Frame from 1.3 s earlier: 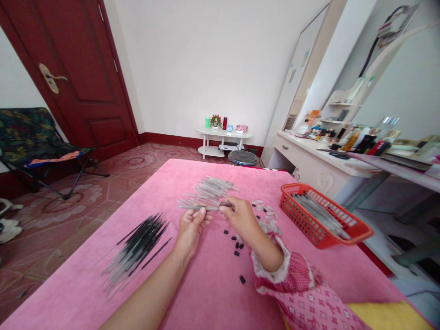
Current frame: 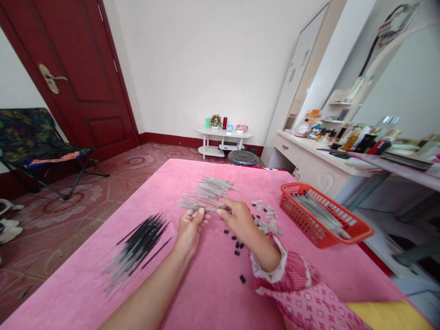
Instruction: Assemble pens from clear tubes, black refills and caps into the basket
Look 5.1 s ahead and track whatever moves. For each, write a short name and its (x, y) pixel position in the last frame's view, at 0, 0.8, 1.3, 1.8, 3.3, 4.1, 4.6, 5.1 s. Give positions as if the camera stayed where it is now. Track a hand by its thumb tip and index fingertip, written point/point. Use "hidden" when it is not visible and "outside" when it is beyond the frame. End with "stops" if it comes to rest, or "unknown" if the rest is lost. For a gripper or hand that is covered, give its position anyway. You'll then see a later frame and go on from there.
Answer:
right hand: (219, 211)/(221, 216) (218, 211)/(220, 216) (219, 209)/(222, 221) (217, 212)/(220, 218) (215, 212)/(221, 226) stops

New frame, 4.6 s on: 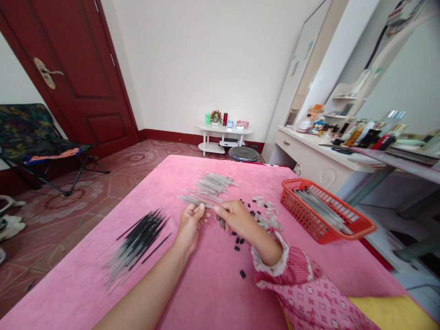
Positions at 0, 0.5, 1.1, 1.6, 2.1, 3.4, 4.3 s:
small black end cap: (216, 208) (216, 209) (218, 211) (217, 211) (218, 211) (217, 212) (212, 216)
right hand: (216, 207)/(219, 221) (215, 213)/(218, 222) (215, 216)/(220, 224) (215, 219)/(219, 223) (215, 220)/(217, 223) (215, 220)/(217, 223) (230, 211)/(230, 213)

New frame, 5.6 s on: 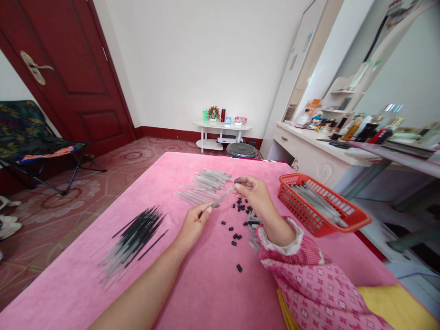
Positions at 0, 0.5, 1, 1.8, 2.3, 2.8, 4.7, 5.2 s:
clear pen tube: (223, 196) (219, 200) (217, 204) (216, 215) (320, 196) hidden hidden hidden
small black end cap: (213, 205) (205, 211) (197, 217) (202, 220) hidden hidden hidden hidden
translucent pen cap: (236, 185) (231, 190) (231, 196) (228, 212) hidden hidden hidden hidden
left hand: (214, 208)/(220, 205) (211, 206)/(213, 217) (211, 210)/(215, 216) (215, 218)/(219, 219) (212, 213)/(217, 210) (190, 219)/(196, 210) unknown
right hand: (235, 185)/(236, 183) (228, 194)/(226, 188) (227, 198)/(231, 201) (227, 214)/(223, 215) (316, 193)/(318, 196) (242, 223)/(239, 217) (242, 237)/(243, 245) (240, 236)/(239, 243)

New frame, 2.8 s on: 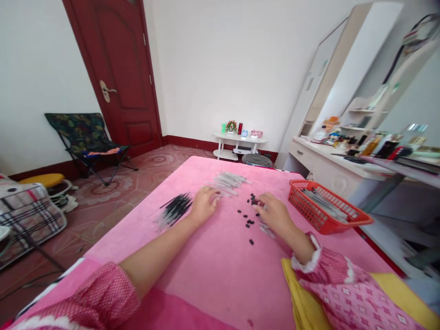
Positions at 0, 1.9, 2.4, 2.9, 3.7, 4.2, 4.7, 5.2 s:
right hand: (256, 205)/(254, 202) (255, 215)/(256, 222) (254, 213)/(253, 220) (253, 212)/(253, 218) (251, 213)/(250, 217) (250, 214)/(249, 216) (249, 212)/(247, 217) (254, 206)/(252, 210)

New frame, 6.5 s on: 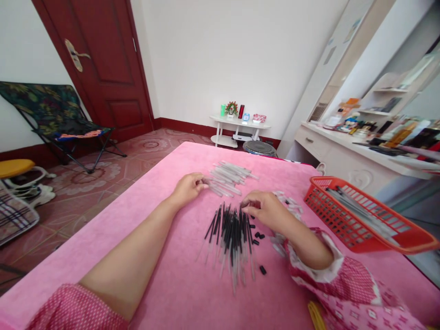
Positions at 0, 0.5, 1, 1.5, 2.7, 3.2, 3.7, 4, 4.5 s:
clear pen tube: (210, 188) (188, 174) (187, 172) (209, 177) (231, 186) (225, 187) (229, 193) stops
black pen refill: hidden hidden (205, 247) (260, 176) (238, 183) (225, 187) (228, 194) stops
small black end cap: hidden hidden hidden hidden hidden (252, 212) (255, 185) (250, 190) (247, 193)
left hand: (207, 187)/(208, 183) (184, 168)/(185, 165) (183, 169)/(184, 166) (204, 174)/(203, 173) (233, 189)/(240, 184) (229, 189)/(235, 184) (234, 196)/(244, 194) (234, 197)/(243, 193) (235, 200)/(245, 195)
right hand: (246, 208)/(240, 209) (211, 240)/(201, 244) (207, 248)/(208, 251) (274, 176)/(275, 173) (259, 181)/(256, 177) (256, 217)/(252, 216) (255, 187)/(253, 185) (250, 193)/(249, 189) (250, 196)/(245, 192)

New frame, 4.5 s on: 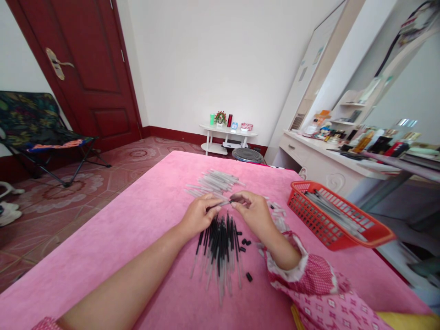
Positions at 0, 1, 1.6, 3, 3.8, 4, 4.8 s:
clear pen tube: (217, 204) (218, 207) (218, 205) (218, 206) (196, 184) (201, 190) (213, 197)
black pen refill: (215, 204) (217, 207) (216, 205) (217, 206) (196, 184) (201, 190) (213, 197)
small black end cap: (232, 201) (232, 203) (232, 203) (232, 204) (195, 179) (185, 184) (193, 192)
translucent pen cap: hidden hidden hidden hidden (263, 215) (247, 203) (237, 200)
left hand: (220, 209)/(230, 203) (224, 209)/(233, 207) (221, 207)/(231, 204) (221, 210)/(231, 205) (203, 188)/(201, 184) (200, 184)/(198, 186) (206, 190)/(208, 191)
right hand: (235, 204)/(230, 200) (234, 202)/(233, 208) (232, 201)/(235, 212) (234, 202)/(239, 213) (268, 222)/(265, 219) (249, 209)/(247, 207) (239, 203)/(233, 200)

